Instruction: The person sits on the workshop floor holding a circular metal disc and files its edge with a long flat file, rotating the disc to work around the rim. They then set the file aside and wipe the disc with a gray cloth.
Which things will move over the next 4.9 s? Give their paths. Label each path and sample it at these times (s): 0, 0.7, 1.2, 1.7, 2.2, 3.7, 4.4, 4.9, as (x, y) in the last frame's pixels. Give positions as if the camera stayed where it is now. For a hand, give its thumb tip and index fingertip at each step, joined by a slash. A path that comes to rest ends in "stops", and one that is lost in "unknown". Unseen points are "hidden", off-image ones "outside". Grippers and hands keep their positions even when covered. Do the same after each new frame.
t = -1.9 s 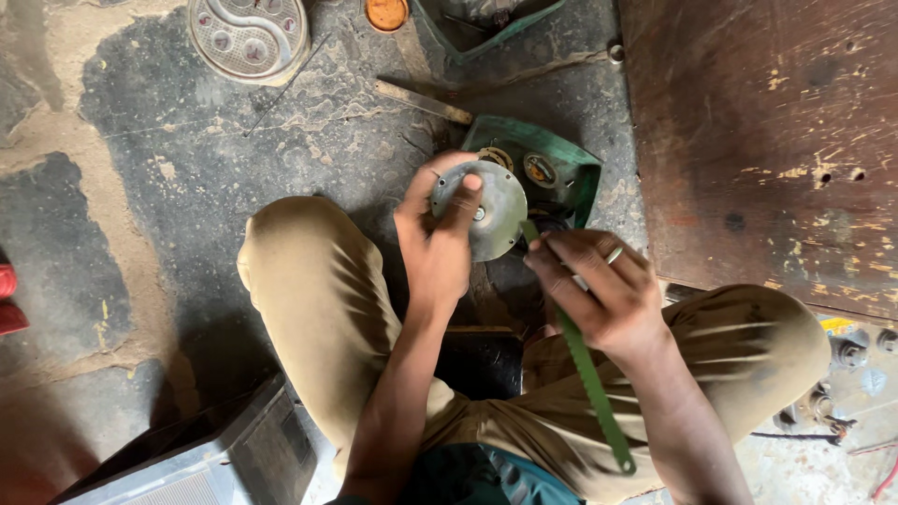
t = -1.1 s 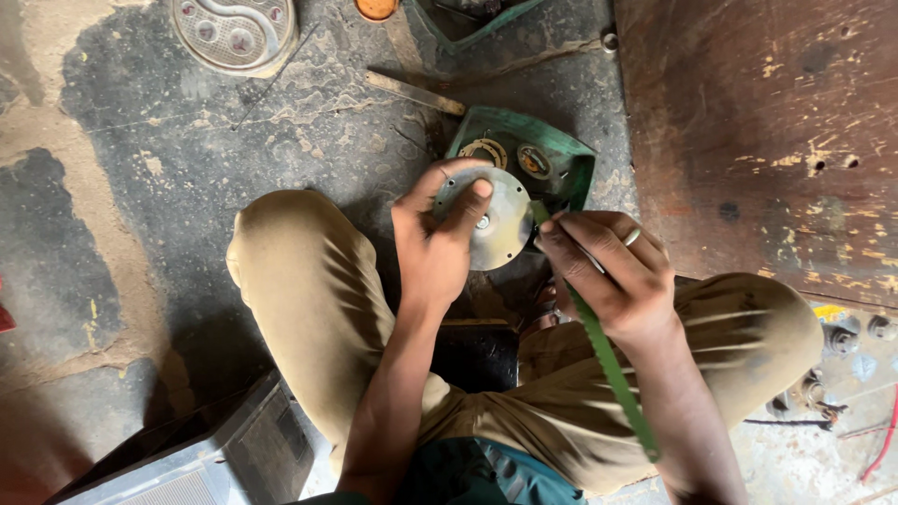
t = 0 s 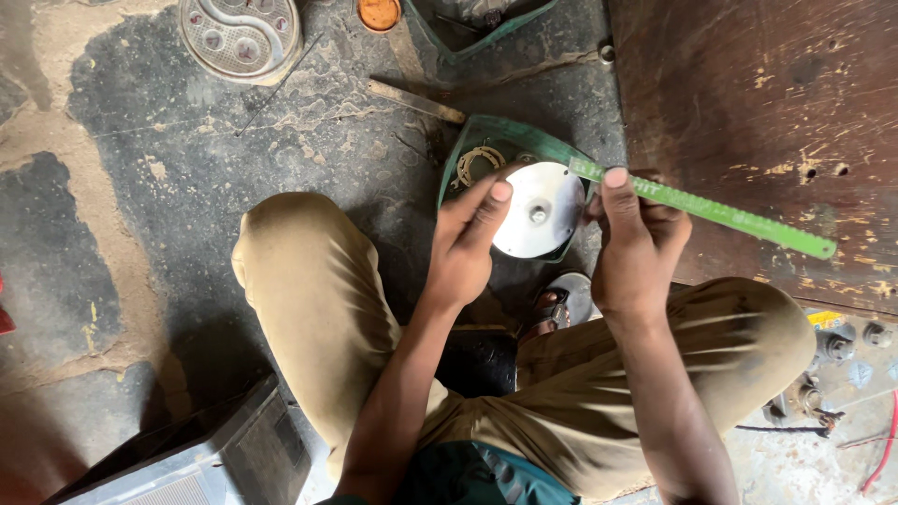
circular metal disc: (536, 210) (548, 204) (546, 199) (540, 215) (538, 222) (548, 219) (563, 204) (556, 202)
green hacksaw blade (file): (702, 208) (706, 186) (718, 188) (707, 181) (708, 188) (704, 173) (725, 199) (707, 206)
left hand: (501, 188)/(528, 165) (494, 185)/(536, 163) (494, 173)/(537, 160) (482, 198)/(542, 177) (456, 217)/(538, 182) (500, 163)/(542, 158) (576, 221)/(570, 171) (570, 216)/(566, 169)
right hand: (611, 176)/(604, 193) (603, 168)/(629, 165) (618, 167)/(624, 192) (584, 178)/(601, 188) (569, 191)/(584, 203) (586, 186)/(590, 180) (617, 171)/(630, 174) (597, 177)/(615, 167)

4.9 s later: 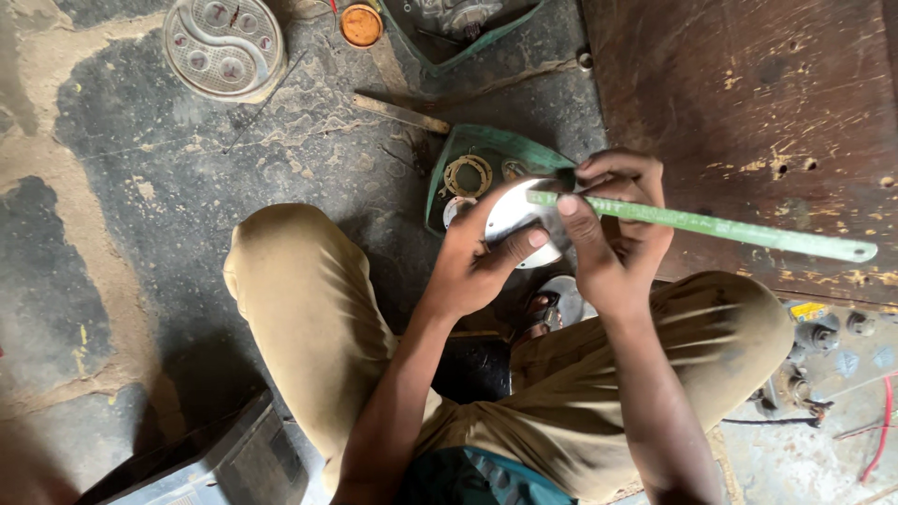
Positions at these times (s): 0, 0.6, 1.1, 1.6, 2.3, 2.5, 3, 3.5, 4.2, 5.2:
circular metal disc: (530, 223) (535, 225) (529, 221) (523, 229) (496, 241) (494, 241) (495, 242) (486, 233) (480, 225) (470, 218)
green hacksaw blade (file): (699, 224) (686, 213) (682, 207) (671, 175) (636, 179) (608, 184) (639, 169) (622, 182) (614, 174) (606, 173)
left hand: (545, 239)/(540, 186) (547, 239)/(544, 186) (545, 236)/(539, 181) (545, 243)/(531, 186) (388, 240)/(517, 193) (389, 241)/(520, 193) (383, 235)/(521, 196) (387, 230)/(514, 187) (380, 224)/(504, 178) (363, 202)/(494, 174)
right hand: (574, 195)/(594, 183) (572, 196)/(586, 189) (546, 203)/(562, 201) (543, 186)/(557, 173) (517, 212)/(529, 208) (503, 229)/(522, 228) (516, 212)/(527, 212) (517, 214)/(525, 212) (509, 208)/(521, 205) (503, 200)/(512, 189)

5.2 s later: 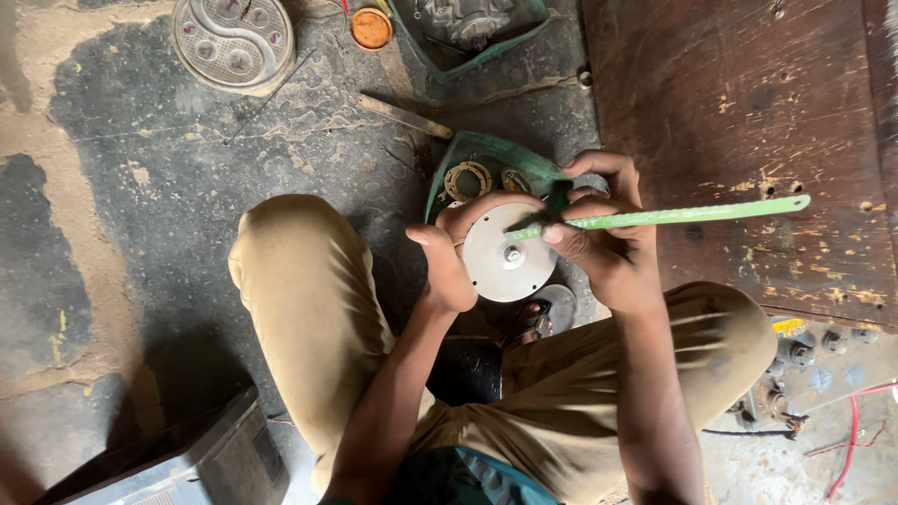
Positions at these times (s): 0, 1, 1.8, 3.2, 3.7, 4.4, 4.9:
circular metal disc: (511, 254) (511, 251) (498, 219) (497, 184) (496, 161) (460, 203) (460, 205)
green hacksaw blade (file): (657, 217) (662, 212) (674, 223) (632, 208) (666, 218) (687, 192) (665, 176)
left hand: (405, 233)/(532, 207) (415, 228)/(534, 204) (408, 201)/(506, 168) (451, 166)/(479, 153) (453, 160)/(468, 129) (383, 187)/(449, 131) (432, 198)/(441, 169)
right hand: (545, 236)/(555, 226) (536, 236)/(548, 225) (546, 229)/(557, 233) (516, 208)/(532, 214) (546, 207)/(555, 214) (561, 207)/(576, 196) (541, 200)/(551, 191)

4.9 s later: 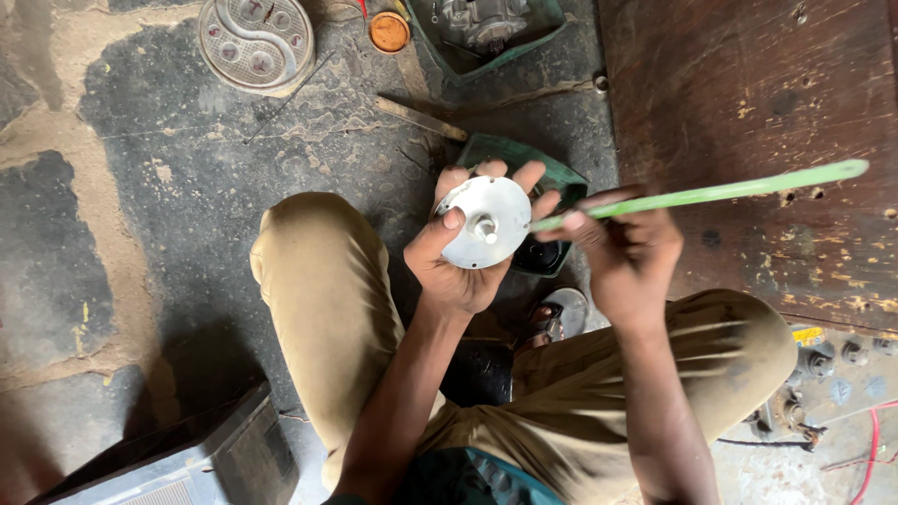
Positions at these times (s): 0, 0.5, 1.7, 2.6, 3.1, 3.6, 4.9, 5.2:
circular metal disc: (484, 223) (479, 219) (487, 209) (488, 210) (483, 209) (474, 209) (503, 208) (517, 211)
green hacksaw blade (file): (697, 196) (665, 203) (666, 182) (664, 184) (648, 197) (621, 204) (652, 178) (686, 177)
left hand: (455, 215)/(466, 185) (445, 205)/(459, 183) (437, 185)/(466, 181) (437, 186)/(468, 182) (424, 189)/(456, 175) (412, 191)/(451, 183) (433, 222)/(469, 178) (455, 204)/(505, 155)
right hand: (566, 218)/(577, 208) (553, 229)/(562, 219) (557, 216)/(566, 214) (551, 216)/(560, 215) (537, 227)/(552, 219) (525, 230)/(536, 226) (560, 214)/(571, 204) (571, 209)/(585, 199)

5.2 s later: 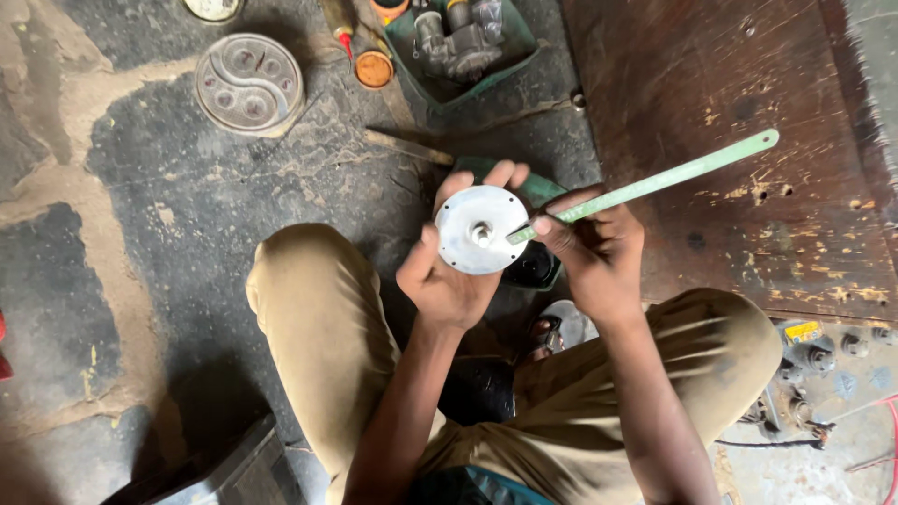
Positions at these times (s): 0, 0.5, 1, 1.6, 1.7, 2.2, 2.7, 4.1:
circular metal disc: (481, 230) (453, 229) (457, 226) (458, 228) (459, 232) (458, 229) (447, 226) (404, 124)
green hacksaw blade (file): (643, 187) (634, 195) (620, 198) (638, 191) (647, 191) (637, 186) (592, 192) (587, 90)
left hand: (422, 227)/(466, 178) (395, 218)/(429, 214) (390, 213)/(439, 203) (393, 215)/(431, 197) (394, 220)/(433, 201) (398, 214)/(438, 199) (386, 217)/(426, 188) (336, 97)/(374, 73)
right hand: (538, 224)/(551, 214) (524, 225)/(532, 218) (523, 226)/(529, 223) (529, 223)/(533, 224) (526, 225)/(531, 229) (524, 223)/(530, 225) (503, 236)/(513, 226) (495, 146)/(504, 139)

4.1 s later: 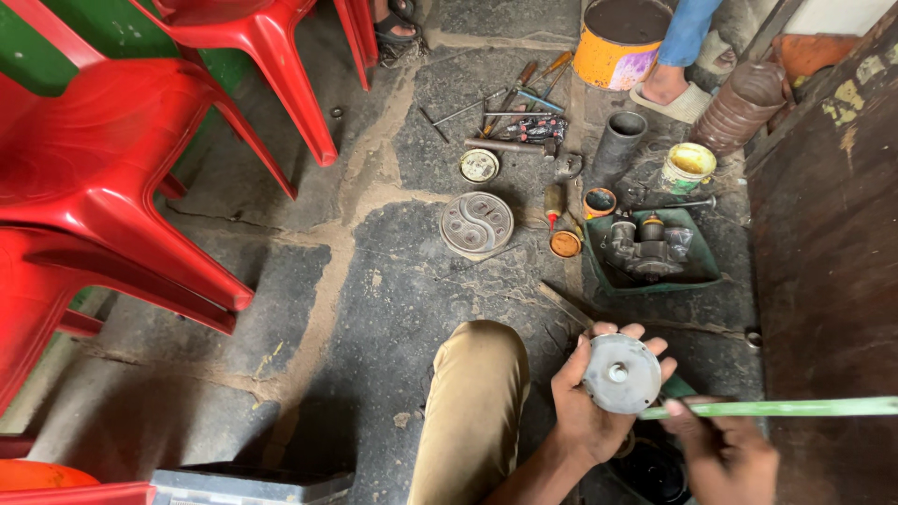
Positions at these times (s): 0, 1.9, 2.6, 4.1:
circular metal disc: (620, 373) (593, 358) (596, 353) (585, 343)
green hacksaw blade (file): (772, 408) hidden (744, 391) (800, 404)
left hand: (581, 337)/(612, 334) (546, 326)/(583, 321) (541, 322)/(575, 331) (554, 330)/(573, 312)

